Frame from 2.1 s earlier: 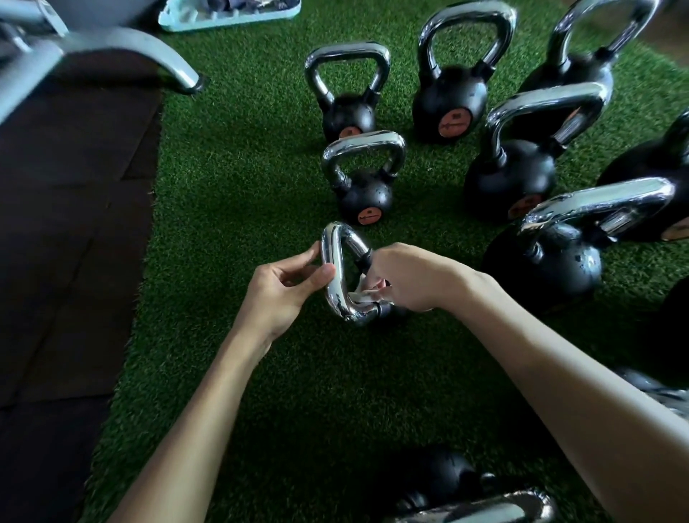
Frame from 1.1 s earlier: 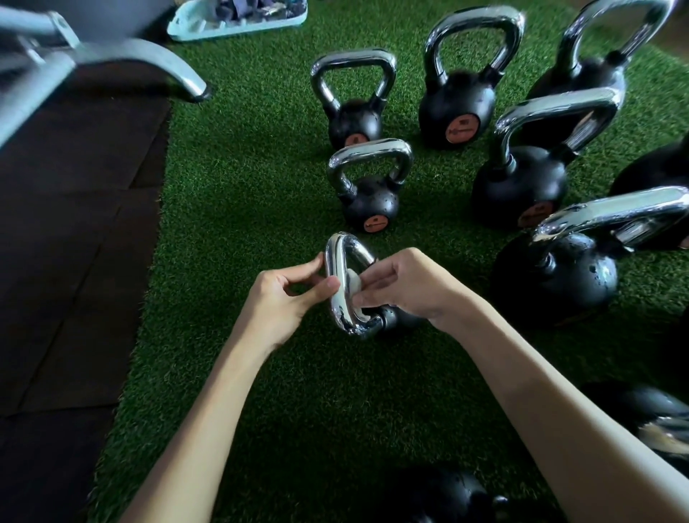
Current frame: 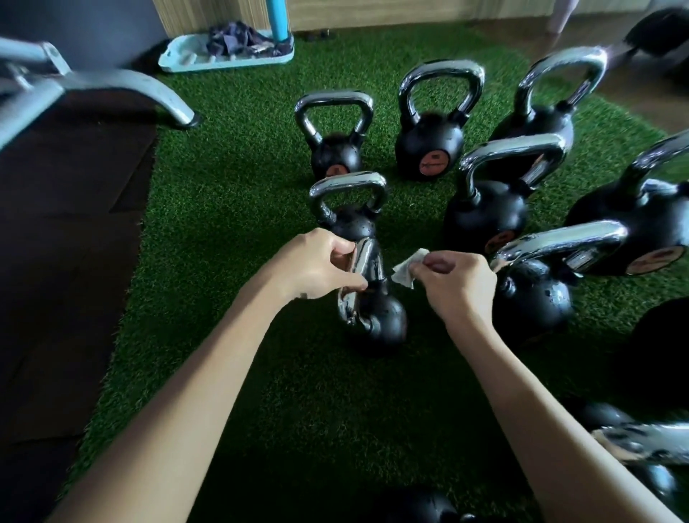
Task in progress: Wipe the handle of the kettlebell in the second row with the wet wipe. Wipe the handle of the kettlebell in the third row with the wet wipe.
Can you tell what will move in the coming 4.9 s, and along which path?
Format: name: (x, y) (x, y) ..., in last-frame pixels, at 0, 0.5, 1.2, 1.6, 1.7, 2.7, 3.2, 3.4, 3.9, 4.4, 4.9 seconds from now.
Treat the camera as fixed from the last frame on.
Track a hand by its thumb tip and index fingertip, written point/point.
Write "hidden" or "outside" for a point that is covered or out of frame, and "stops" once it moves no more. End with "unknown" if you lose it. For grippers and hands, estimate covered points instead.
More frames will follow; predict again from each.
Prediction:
white wet wipe: (407, 270) (443, 263) (453, 169) (393, 158) (385, 157) (372, 171) (374, 201) (374, 204) (351, 165) (318, 160) (323, 175)
small black kettlebell with chrome handle: (372, 304) (368, 318) (374, 316) stops
left hand: (368, 277)/(360, 242) (356, 306)/(391, 263) (361, 196)/(352, 165) (339, 181)/(335, 159) (344, 183)/(341, 167) (334, 187)/(334, 171) (320, 197)/(319, 179) (320, 195)/(320, 177) (344, 166)/(344, 149) (319, 160)/(314, 148) (326, 172)/(321, 168)
right hand: (416, 260)/(418, 260) (448, 256)/(452, 255) (459, 158)/(460, 163) (394, 139)/(396, 153) (384, 142)/(388, 156) (364, 156)/(369, 166) (375, 189)/(371, 193) (375, 198)/(371, 199) (358, 162)/(366, 160) (360, 179)/(360, 159) (365, 178)/(366, 166)

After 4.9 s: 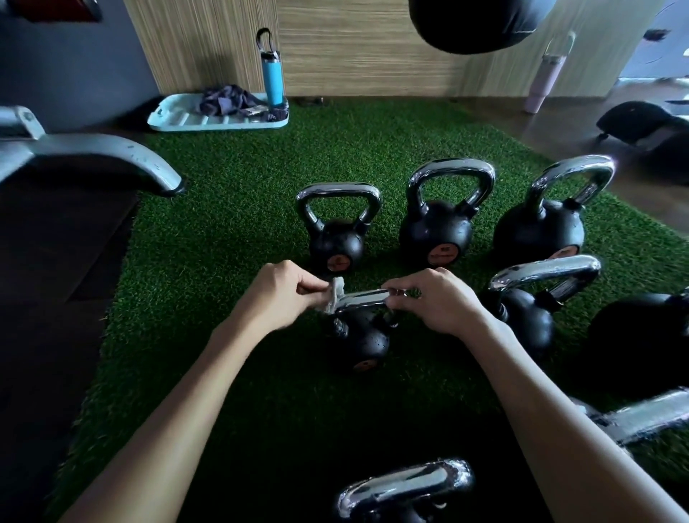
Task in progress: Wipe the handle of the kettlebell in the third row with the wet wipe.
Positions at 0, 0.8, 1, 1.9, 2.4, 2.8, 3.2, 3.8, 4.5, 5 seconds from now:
white wet wipe: (334, 295) (316, 326) (316, 303) (345, 291) (360, 308) (371, 347) (343, 318) (374, 295) (392, 272) (330, 301)
small black kettlebell with chrome handle: (362, 330) (357, 332) (356, 326) (358, 324) (362, 324) (355, 320) (357, 326) (357, 326) (355, 324) (339, 334)
left hand: (338, 294)/(330, 283) (318, 342)/(314, 324) (321, 313)/(316, 302) (349, 300)/(342, 295) (364, 324)/(360, 315) (370, 357)/(366, 346) (341, 336)/(338, 326) (339, 314)/(338, 302) (365, 297)/(352, 302) (320, 320)/(313, 303)
right hand: (382, 299)/(381, 280) (381, 298)/(380, 283) (376, 302)/(385, 303) (372, 315)/(369, 314) (373, 314)/(371, 311) (369, 314)/(369, 313) (355, 351)/(347, 307) (387, 290)/(391, 292) (395, 273)/(400, 253) (329, 300)/(332, 287)

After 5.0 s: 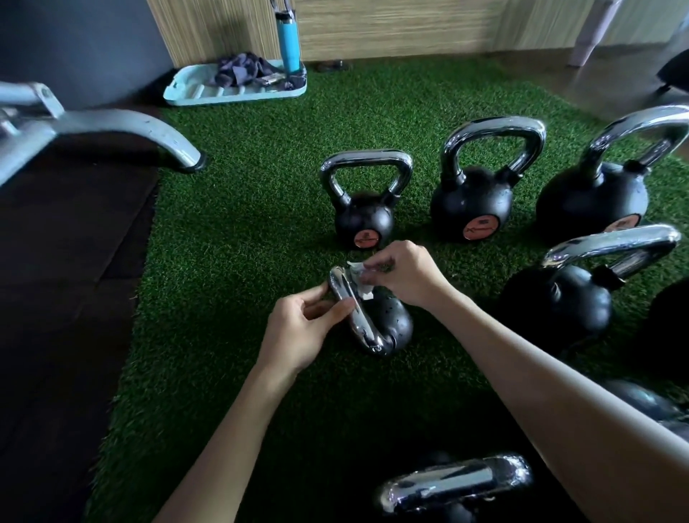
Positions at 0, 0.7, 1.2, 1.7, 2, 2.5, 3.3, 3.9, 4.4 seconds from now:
white wet wipe: (361, 279) (339, 294) (355, 316) (377, 328) (371, 326) (354, 327) (341, 317) (330, 294) (335, 291)
small black kettlebell with chrome handle: (374, 315) (364, 323) (363, 319) (359, 311) (357, 313) (357, 315) stops
left hand: (353, 299)/(343, 282) (333, 322)/(325, 293) (347, 326)/(326, 280) (337, 311)/(322, 274) (330, 317)/(316, 279) (329, 316)/(309, 283) (326, 330)/(306, 286) stops
right hand: (360, 278)/(363, 264) (339, 291)/(335, 279) (357, 318)/(350, 303) (373, 330)/(364, 319) (373, 324)/(362, 314) (359, 320)/(347, 327) (334, 325)/(330, 311) (330, 285)/(328, 282) (339, 289)/(338, 283)

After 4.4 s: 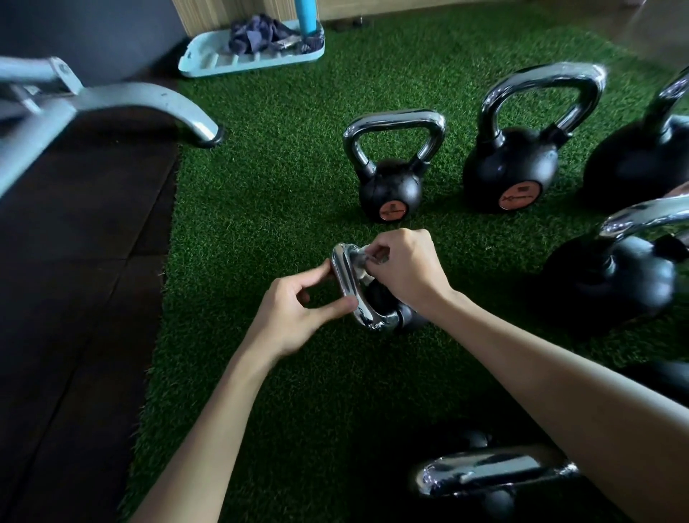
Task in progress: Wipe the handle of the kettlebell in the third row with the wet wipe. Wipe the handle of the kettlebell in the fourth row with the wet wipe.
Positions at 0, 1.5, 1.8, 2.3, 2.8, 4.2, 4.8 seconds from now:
white wet wipe: (363, 265) (495, 166) (498, 102) (453, 116) (427, 117) (442, 144) (448, 133)
small black kettlebell with chrome handle: (381, 293) (418, 289) stops
left hand: (358, 305)/(330, 258) (431, 188)/(415, 166) (401, 142)/(392, 117) (396, 125)/(390, 105) (395, 140)/(393, 122) (382, 152)/(380, 132) (391, 123)/(387, 105)
right hand: (367, 263)/(366, 257) (507, 153)/(506, 155) (512, 81)/(512, 88) (455, 109)/(462, 106) (422, 114)/(424, 112) (450, 133)/(448, 126) (450, 123)/(453, 123)

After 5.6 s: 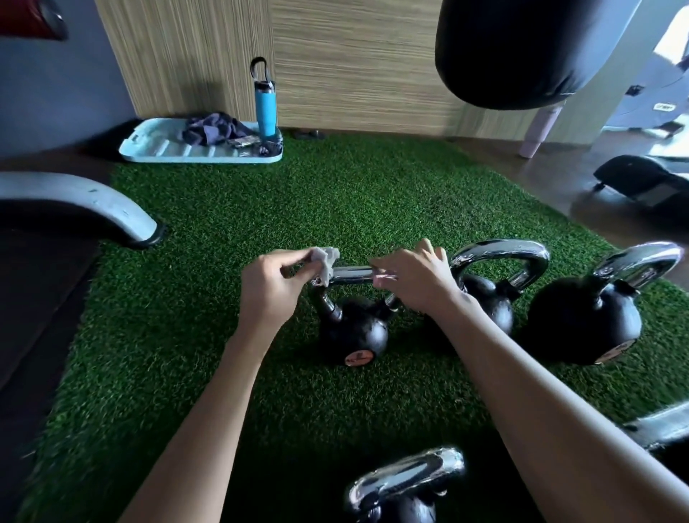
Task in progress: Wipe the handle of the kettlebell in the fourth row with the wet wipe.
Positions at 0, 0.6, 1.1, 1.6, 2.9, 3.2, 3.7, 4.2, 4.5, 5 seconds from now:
white wet wipe: (324, 263) (333, 274) (318, 308) (344, 279) (391, 313) (399, 343) (376, 304) (398, 302) (427, 306) (375, 330)
small black kettlebell with chrome handle: (354, 318) (360, 323) (359, 322) (370, 320) (376, 316) (375, 313) (380, 319) (382, 320) (380, 318) (365, 325)
left hand: (322, 266)/(313, 246) (329, 275)/(321, 262) (320, 315)/(313, 305) (348, 281)/(346, 281) (397, 323)/(389, 313) (397, 347)/(392, 335) (381, 321)/(374, 315) (388, 316)/(390, 304) (397, 271)/(369, 264) (362, 289)/(348, 290)
right hand: (373, 278)/(370, 257) (384, 290)/(385, 266) (384, 290)/(387, 268) (396, 296)/(386, 299) (400, 299)/(391, 294) (397, 300)/(391, 287) (399, 331)/(396, 285) (408, 314)/(409, 303) (430, 307)/(436, 305) (379, 335)/(382, 330)

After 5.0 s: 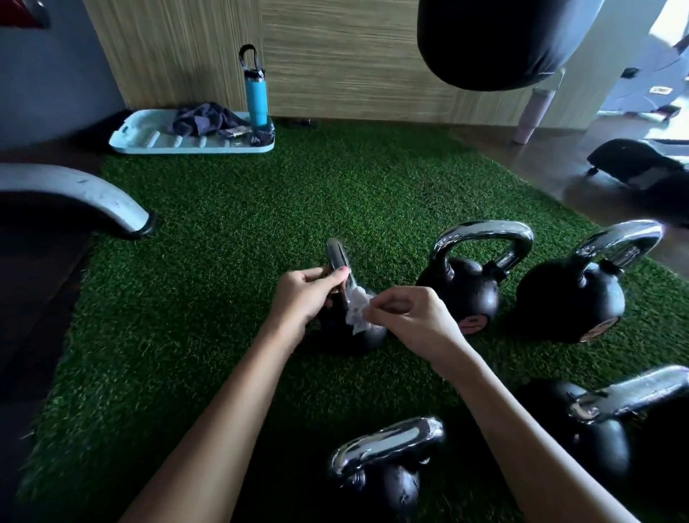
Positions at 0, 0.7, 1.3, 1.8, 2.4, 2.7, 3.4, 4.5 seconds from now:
white wet wipe: (358, 308) (318, 277) (306, 287) (301, 324) (318, 325) (314, 337) (311, 325) (312, 287)
small black kettlebell with chrome handle: (351, 305) (317, 311) (316, 311) (311, 310) (309, 316) (312, 317) (316, 318) (321, 313)
left hand: (347, 269)/(335, 272) (287, 300)/(283, 289) (285, 297)/(281, 286) (286, 299)/(280, 291) (282, 311)/(275, 299) (284, 313)/(275, 301) (289, 309)/(276, 295) (308, 307)/(294, 302)
right hand: (362, 312)/(366, 308) (313, 270)/(314, 276) (305, 287)/(302, 276) (305, 330)/(299, 315) (313, 324)/(313, 314) (310, 334)/(302, 328) (307, 325)/(307, 318) (306, 281)/(308, 275)

